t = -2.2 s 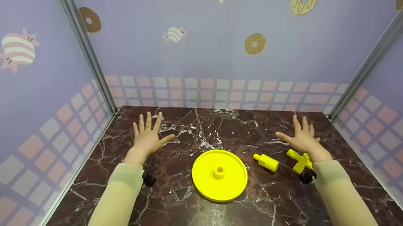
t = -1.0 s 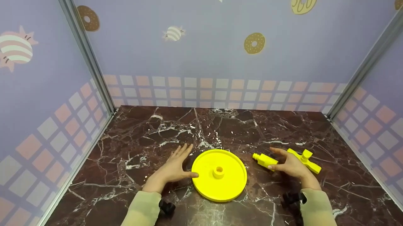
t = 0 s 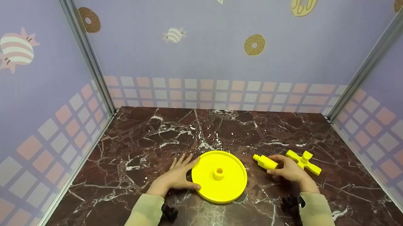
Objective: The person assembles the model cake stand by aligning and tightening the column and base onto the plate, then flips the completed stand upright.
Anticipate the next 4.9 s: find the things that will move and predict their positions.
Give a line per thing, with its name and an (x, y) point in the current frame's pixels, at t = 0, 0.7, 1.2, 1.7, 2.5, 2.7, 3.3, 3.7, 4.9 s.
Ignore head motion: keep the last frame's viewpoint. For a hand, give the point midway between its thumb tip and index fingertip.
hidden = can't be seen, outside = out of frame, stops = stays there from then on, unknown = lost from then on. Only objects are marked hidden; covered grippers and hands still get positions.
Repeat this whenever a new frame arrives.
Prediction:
yellow cylindrical column: (266, 163) (266, 159) (262, 156) (256, 154) (242, 158) (236, 158) (223, 161) (221, 165) (221, 165)
right hand: (265, 162) (265, 157) (262, 153) (256, 150) (239, 152) (233, 152) (221, 155) stops

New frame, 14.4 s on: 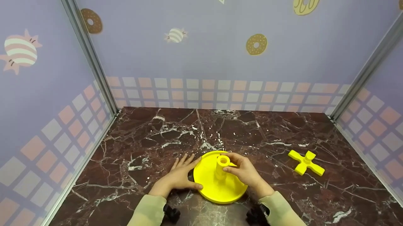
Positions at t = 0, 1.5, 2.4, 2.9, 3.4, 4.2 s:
right hand: (219, 159) (228, 156) (312, 149) (320, 157) (312, 164) (309, 163)

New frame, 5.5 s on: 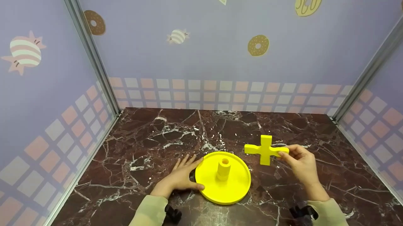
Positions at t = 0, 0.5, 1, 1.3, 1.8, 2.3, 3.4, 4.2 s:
yellow cross-shaped base: (266, 150) (247, 149) (234, 149) (230, 153) (226, 156) stops
right hand: (278, 149) (258, 146) (245, 145) (241, 147) (236, 151) (235, 153) (234, 162) (239, 147)

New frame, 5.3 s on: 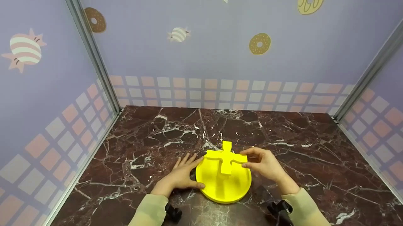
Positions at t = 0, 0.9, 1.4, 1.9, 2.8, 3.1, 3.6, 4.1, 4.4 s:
right hand: (238, 157) (235, 166) (242, 152) (235, 148) (238, 159) (237, 164) (238, 161) (233, 145) (234, 148)

